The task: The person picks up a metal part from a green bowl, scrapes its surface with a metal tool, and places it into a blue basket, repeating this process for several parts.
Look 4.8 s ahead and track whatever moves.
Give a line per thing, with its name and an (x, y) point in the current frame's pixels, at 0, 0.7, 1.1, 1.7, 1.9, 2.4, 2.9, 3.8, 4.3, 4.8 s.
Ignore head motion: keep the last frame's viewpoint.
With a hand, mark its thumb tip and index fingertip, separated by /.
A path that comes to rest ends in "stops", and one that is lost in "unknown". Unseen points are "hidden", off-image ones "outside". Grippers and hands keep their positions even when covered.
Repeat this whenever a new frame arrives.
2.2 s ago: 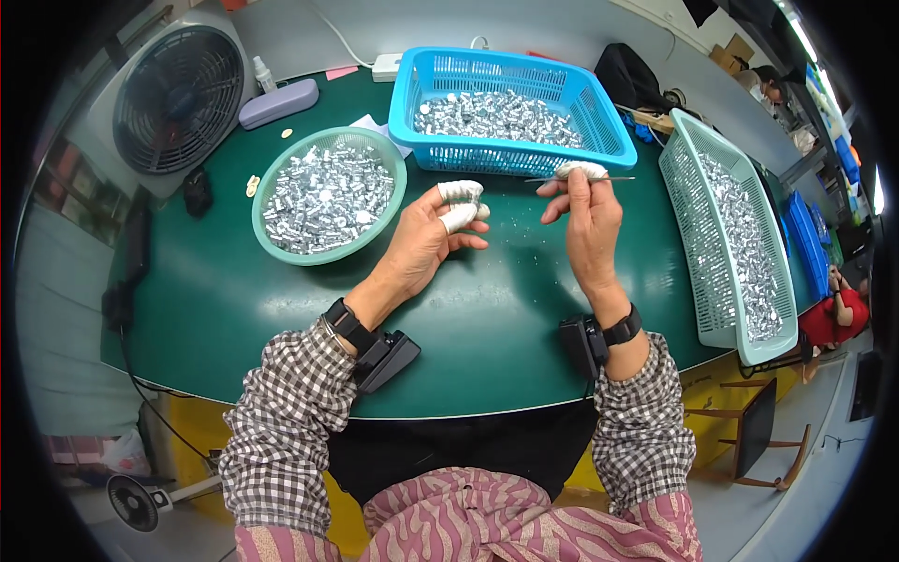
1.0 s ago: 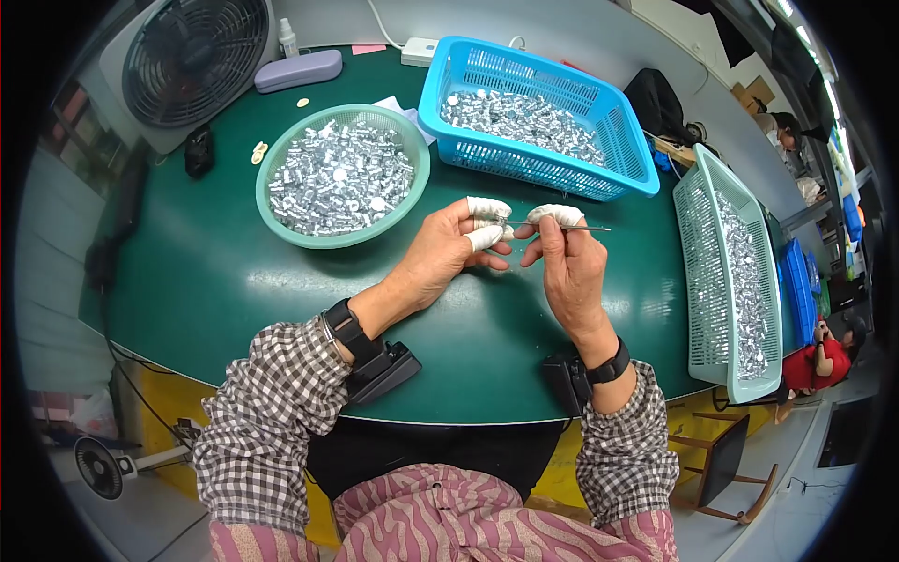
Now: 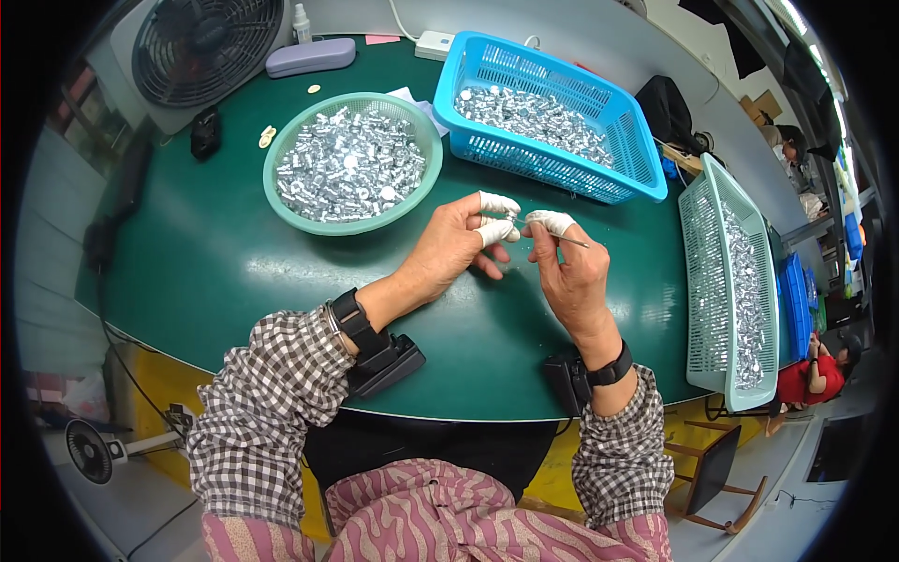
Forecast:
thin metal scraping tool: (551, 233) (542, 230) (562, 229) (556, 228) (561, 231) (564, 235) (570, 234) (570, 227) (556, 238) (563, 231)
small silver metal part: (511, 216) (510, 209) (518, 203) (522, 207) (522, 210) (529, 221) (527, 218) (500, 208) (502, 217) (513, 232)
left hand: (508, 227)/(514, 214) (508, 218)/(513, 208) (517, 218)/(522, 207) (521, 219)/(524, 209) (522, 223)/(525, 208) (525, 231)/(526, 217) (525, 230)/(529, 217) (497, 208)/(508, 207) (492, 213)/(503, 213) (506, 221)/(513, 228)
right hand: (538, 227)/(536, 223) (524, 226)/(524, 217) (532, 222)/(529, 215) (534, 220)/(529, 218) (538, 223)/(531, 227) (548, 222)/(550, 233) (541, 220)/(544, 236) (563, 219)/(546, 213) (533, 234)/(526, 228) (539, 231)/(528, 232)

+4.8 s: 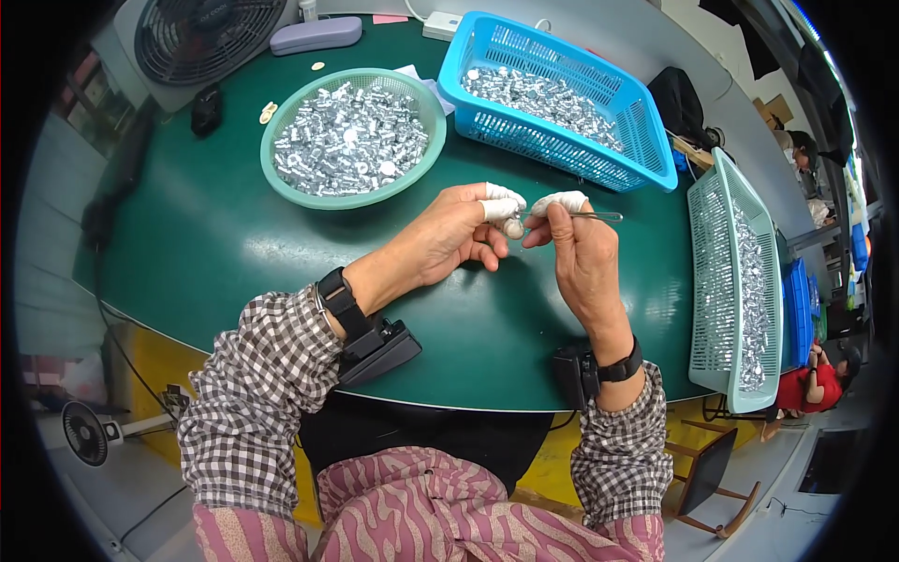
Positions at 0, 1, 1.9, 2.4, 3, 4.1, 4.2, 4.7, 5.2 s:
thin metal scraping tool: (570, 215) (618, 195) stops
small silver metal part: (518, 214) (517, 193) (485, 213) (538, 134) hidden hidden hidden hidden hidden
left hand: (511, 202)/(518, 210) (517, 196)/(517, 197) (488, 213)/(483, 200) (534, 151)/(532, 132) (401, 107)/(410, 97) (365, 162)/(376, 157) (368, 161)/(379, 155) (366, 152)/(385, 145) (520, 198)/(522, 185)
right hand: (545, 213)/(533, 214) (603, 186)/(583, 197) (608, 189)/(588, 197) (615, 190)/(593, 196) (616, 191)/(594, 197) (601, 191)/(584, 194) (602, 192)/(587, 196) unknown

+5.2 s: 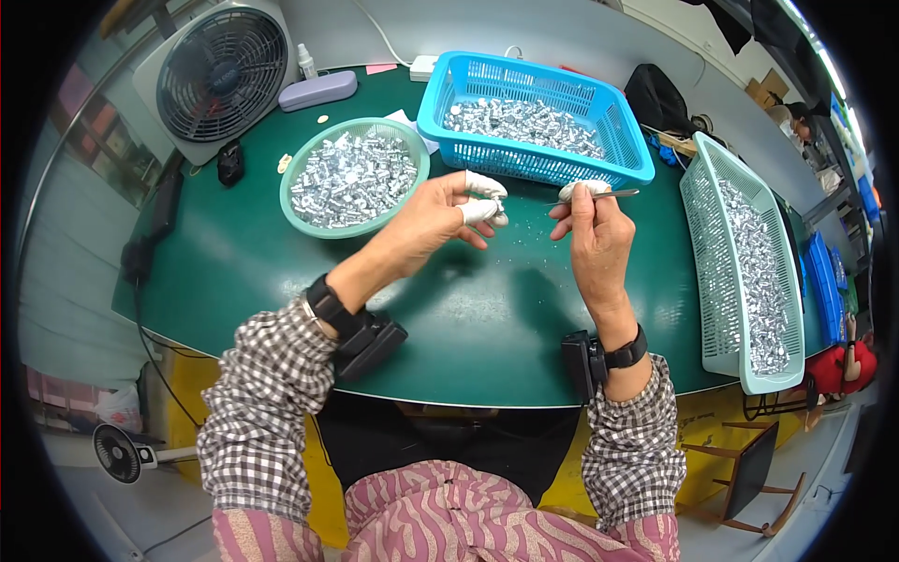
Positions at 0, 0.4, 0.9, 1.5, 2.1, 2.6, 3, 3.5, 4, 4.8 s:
thin metal scraping tool: (591, 197) (572, 218) (564, 221) (553, 226) (531, 226) (541, 225) (533, 230) (543, 225) (537, 217) (537, 232)
small silver metal part: (497, 202) (498, 215) (500, 220) (503, 222) (504, 226) (502, 209) (505, 215) (511, 215) (508, 217) (489, 217)
left hand: (497, 212)/(501, 201) (497, 220)/(504, 207) (496, 226)/(510, 214) (498, 229)/(511, 219) (504, 233)/(515, 228) (501, 217)/(511, 210) (502, 223)/(515, 214) (505, 226)/(517, 216) (506, 226)/(518, 218) (480, 212)/(492, 213)
right hand: (577, 190)/(564, 199) (560, 209)/(548, 215) (548, 214)/(536, 217) (533, 222)/(525, 222) (517, 227)/(515, 221) (520, 223)/(519, 214) (518, 226)/(515, 217) (522, 219)/(524, 215) (519, 218)/(523, 224) (517, 228)/(509, 221)

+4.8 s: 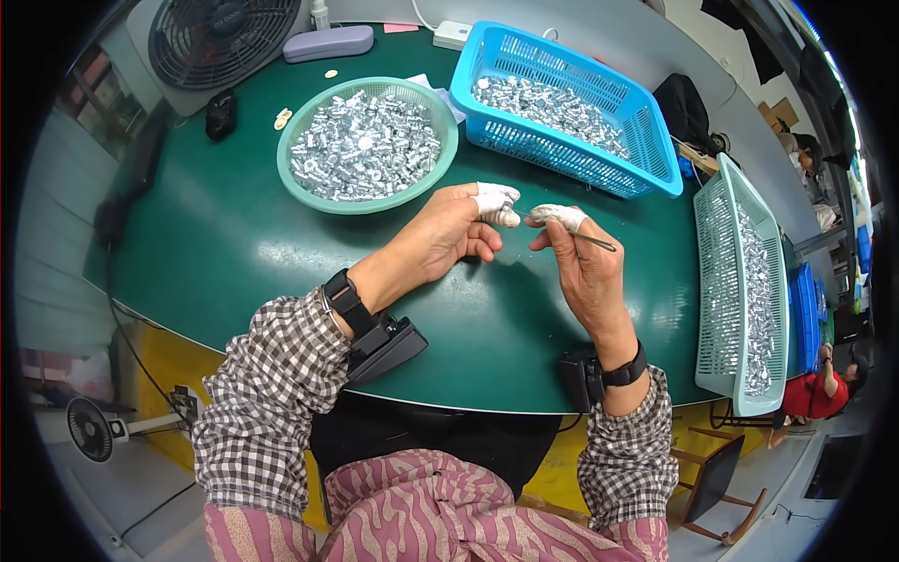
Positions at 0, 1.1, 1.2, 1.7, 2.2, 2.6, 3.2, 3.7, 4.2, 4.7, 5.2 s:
thin metal scraping tool: (567, 232) (565, 227) (570, 225) (569, 221) (618, 201) (633, 203) (638, 204) (631, 204) (605, 212) (585, 222) (581, 221)
small silver metal part: (510, 205) (516, 214) (517, 211) (518, 212) (510, 214) (507, 210) (516, 226) (509, 202) (521, 198) (528, 204) (534, 207)
left hand: (502, 199)/(513, 201) (514, 205)/(520, 217) (515, 204)/(521, 218) (517, 206)/(520, 218) (515, 209)/(509, 211) (514, 213)/(504, 199) (517, 221)/(516, 224) (510, 205)/(515, 206) (524, 213)/(533, 198) (530, 218)/(530, 199) (534, 225)/(535, 205)
right hand: (547, 225)/(538, 215) (543, 221)/(531, 218) (545, 220)/(532, 218) (549, 215)/(534, 218) (609, 193)/(591, 194) (620, 194)/(602, 196) (627, 193)/(606, 197) (615, 195)/(604, 199) (589, 206)/(571, 211) (565, 217)/(559, 216) unknown

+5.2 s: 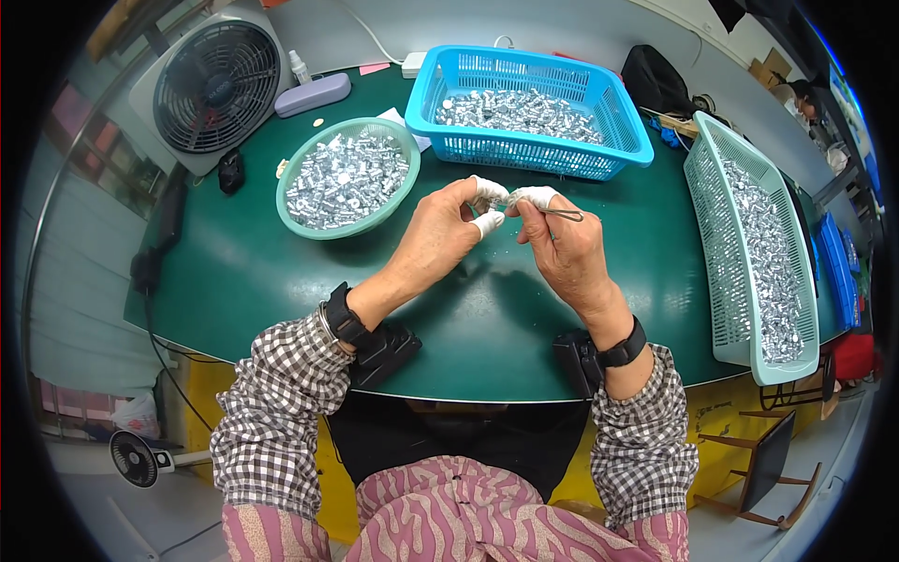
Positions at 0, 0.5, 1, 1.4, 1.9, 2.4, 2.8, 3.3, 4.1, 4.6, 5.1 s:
thin metal scraping tool: (538, 208) (534, 208) (536, 207) (544, 206) (577, 188) (570, 192) (570, 191) (568, 187) (544, 205) (526, 218) (525, 221)
small silver metal part: (499, 205) (494, 202) (506, 197) (514, 199) (501, 101) hidden hidden hidden hidden hidden hidden
small silver metal part: hidden hidden hidden hidden hidden hidden hidden (432, 152) (484, 207) (478, 213) hidden
left hand: (500, 222)/(500, 203) (495, 215)/(496, 195) (503, 205)/(503, 187) (511, 208)/(509, 194) (496, 115)/(494, 100) (389, 145)/(395, 138) (350, 168)/(354, 162) (429, 163)/(424, 153) (479, 214)/(489, 205) (485, 226)/(480, 211) unknown

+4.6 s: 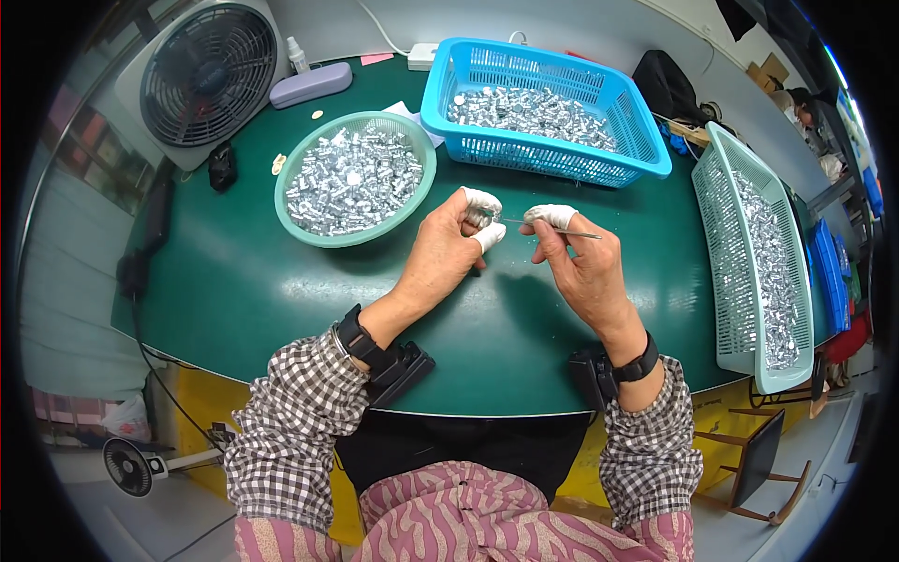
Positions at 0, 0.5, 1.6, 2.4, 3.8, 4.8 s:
small silver metal part: (494, 219) hidden (497, 216) (498, 217) (507, 221) (512, 201)

